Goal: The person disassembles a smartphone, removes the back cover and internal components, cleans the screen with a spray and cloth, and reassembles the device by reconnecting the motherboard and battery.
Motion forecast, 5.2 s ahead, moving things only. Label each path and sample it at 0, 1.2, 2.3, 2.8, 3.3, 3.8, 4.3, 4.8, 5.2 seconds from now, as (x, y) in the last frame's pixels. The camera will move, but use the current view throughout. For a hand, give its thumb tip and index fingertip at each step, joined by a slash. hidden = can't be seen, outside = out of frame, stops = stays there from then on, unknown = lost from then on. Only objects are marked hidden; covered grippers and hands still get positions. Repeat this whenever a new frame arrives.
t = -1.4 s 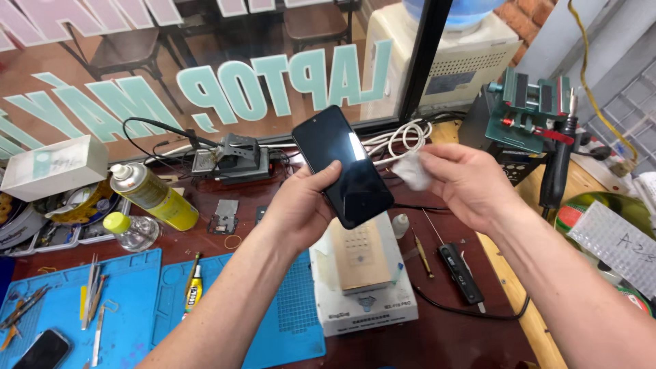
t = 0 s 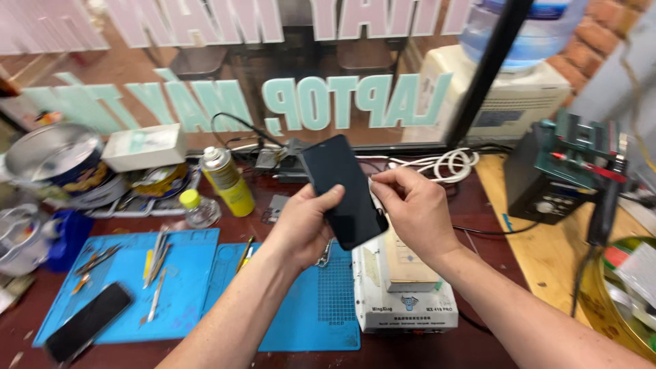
black smartphone with open back: (343, 192) (190, 208) (215, 205) (237, 196) (242, 184) (251, 198) (272, 204) (333, 231) (348, 239)
small white cleaning cloth: (374, 192) hidden (194, 191) (228, 186) (253, 164) (280, 196) (302, 205) (312, 175) (334, 183)
left hand: (339, 187)/(346, 181) (180, 198)/(192, 192) (188, 184)/(216, 184) (216, 176)/(239, 178) (243, 182)/(249, 169) (252, 194)/(260, 184) (274, 201)/(281, 191) (337, 232)/(343, 221) (356, 240)/(361, 228)
right hand: (375, 181)/(377, 178) (228, 146)/(224, 144) (200, 199)/(198, 193) (234, 198)/(235, 190) (257, 167)/(259, 157) (280, 199)/(285, 195) (304, 209)/(308, 202) (322, 183)/(321, 175) (344, 191)/(344, 184)

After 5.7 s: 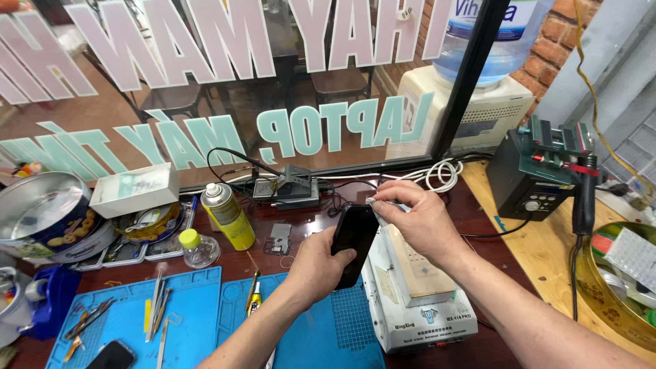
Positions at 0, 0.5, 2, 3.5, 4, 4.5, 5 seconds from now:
black smartphone with open back: (354, 244) (355, 249) (396, 222) (366, 215) (366, 215) (376, 215) (394, 227)
small white cleaning cloth: (371, 202) (355, 207) (410, 195) (420, 216) (399, 235) (411, 210) (415, 214)
left hand: (355, 256)/(356, 243) (353, 253)/(355, 240) (394, 218)/(395, 204) (350, 205)/(362, 203) (351, 207)/(364, 204) (372, 206)/(377, 200) (395, 220)/(398, 210)
right hand: (375, 210)/(372, 205) (363, 209)/(362, 201) (415, 197)/(413, 193) (419, 225)/(419, 217) (411, 235)/(412, 227) (415, 210)/(414, 205) (419, 214)/(419, 208)

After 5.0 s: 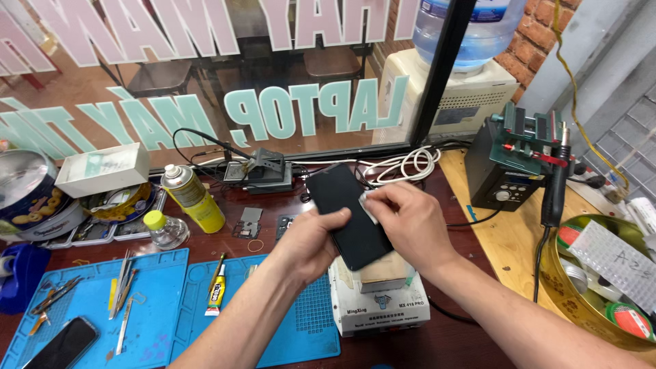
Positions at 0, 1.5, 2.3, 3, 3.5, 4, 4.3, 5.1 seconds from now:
black smartphone with open back: (348, 216) (367, 232) (371, 232) (360, 235) (357, 237) (355, 236) (358, 235) (366, 232)
small white cleaning cloth: (367, 204) (368, 217) (388, 215) hidden hidden hidden hidden (384, 215)
left hand: (349, 210)/(355, 199) (356, 242)/(356, 226) stops
right hand: (370, 204)/(372, 198) (369, 215)/(366, 209) (385, 211)/(382, 208) (356, 225)/(352, 220) (358, 223)/(354, 219) (362, 223)/(357, 217) (369, 219)/(364, 214) (385, 211)/(383, 207)

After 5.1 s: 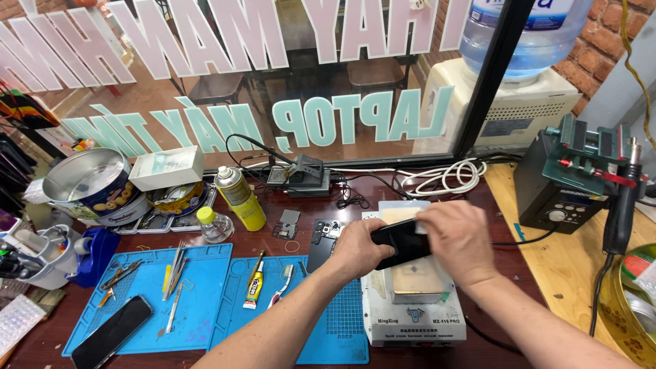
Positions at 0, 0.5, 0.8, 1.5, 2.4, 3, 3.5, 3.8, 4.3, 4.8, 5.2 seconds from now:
black smartphone with open back: (402, 243) (419, 241) (426, 241) (406, 219) (393, 206) (370, 202) (371, 202) (368, 199) (366, 202) (399, 226) (408, 236)
small white cleaning cloth: (421, 227) (451, 217) (456, 218) (433, 184) (414, 226) (405, 216) (394, 229) (373, 230) (388, 227) (402, 195) (399, 193)
left hand: (391, 252)/(389, 236) (395, 251)/(399, 232) (422, 242)/(421, 227) (403, 216)/(403, 212) (392, 201)/(387, 198) (360, 195)/(363, 193) (358, 194)/(368, 191) (359, 193)/(371, 192) (354, 194)/(367, 193) (382, 211)/(392, 208) (385, 211)/(401, 214)
right hand: (423, 223)/(421, 218) (455, 215)/(453, 208) (458, 216)/(456, 209) (436, 181)/(434, 174) (419, 217)/(419, 213) (407, 220)/(407, 213) (394, 233)/(393, 224) (379, 240)/(377, 233) (392, 233)/(391, 225) (403, 198)/(398, 191) (400, 193)/(396, 188)

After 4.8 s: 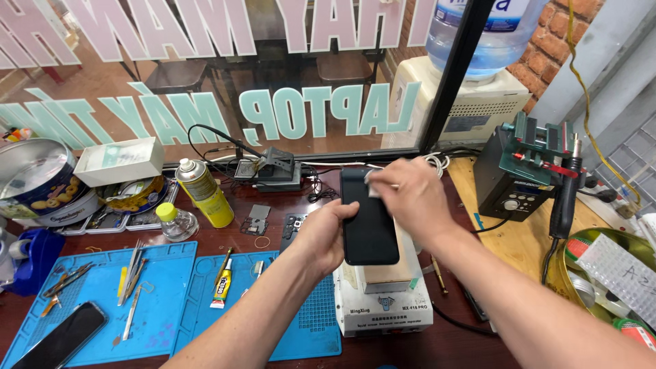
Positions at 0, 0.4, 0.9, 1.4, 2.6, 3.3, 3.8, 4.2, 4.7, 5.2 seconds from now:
black smartphone with open back: (368, 217) (377, 227) (372, 219) (355, 214) (341, 206) (368, 210) (362, 191) (346, 197) (360, 221) (369, 228)
small white cleaning cloth: (372, 186) (369, 184) (368, 189) (357, 204) (447, 224) (478, 264) stops
left hand: (352, 203)/(361, 201) (354, 203)/(370, 206) (346, 202)/(364, 204) (331, 198)/(351, 197) (314, 196)/(336, 193) (361, 203)/(367, 201) (349, 185)/(358, 191) (325, 170)/(363, 180) (354, 220)/(355, 214) (363, 228)/(364, 217)
right hand: (372, 190)/(367, 183) (369, 185)/(365, 180) (369, 191)/(366, 186) (361, 205)/(356, 202) (451, 217)/(453, 210) (471, 241)/(474, 242) (377, 214)/(382, 209) (393, 190)/(383, 199) (380, 224)/(372, 224) (378, 230)/(371, 227)

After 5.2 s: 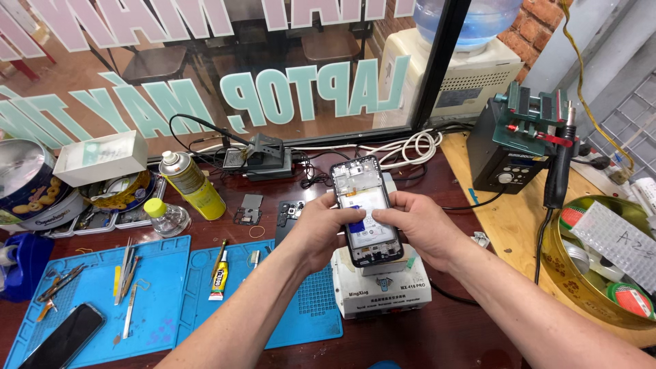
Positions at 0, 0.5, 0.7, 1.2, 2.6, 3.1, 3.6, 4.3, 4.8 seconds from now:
black smartphone with open back: (366, 211) (410, 189) (427, 181) (431, 191) (374, 212) (374, 214) (376, 214) (354, 203) (354, 203)
left hand: (360, 212)/(361, 200) (357, 233)/(347, 213) (384, 246)/(374, 214) (388, 225)/(376, 200) (351, 231)/(343, 215) (355, 232)/(347, 215) (355, 228)/(345, 215) (247, 230)/(246, 229) (260, 220)/(234, 211)
right hand: (376, 213)/(368, 210) (420, 189)/(417, 191) (433, 183)/(430, 183) (439, 191)/(435, 192) (380, 217)/(394, 207) (381, 218)/(386, 198) (383, 217)/(386, 203) (335, 215)/(334, 205) (312, 218)/(311, 213)

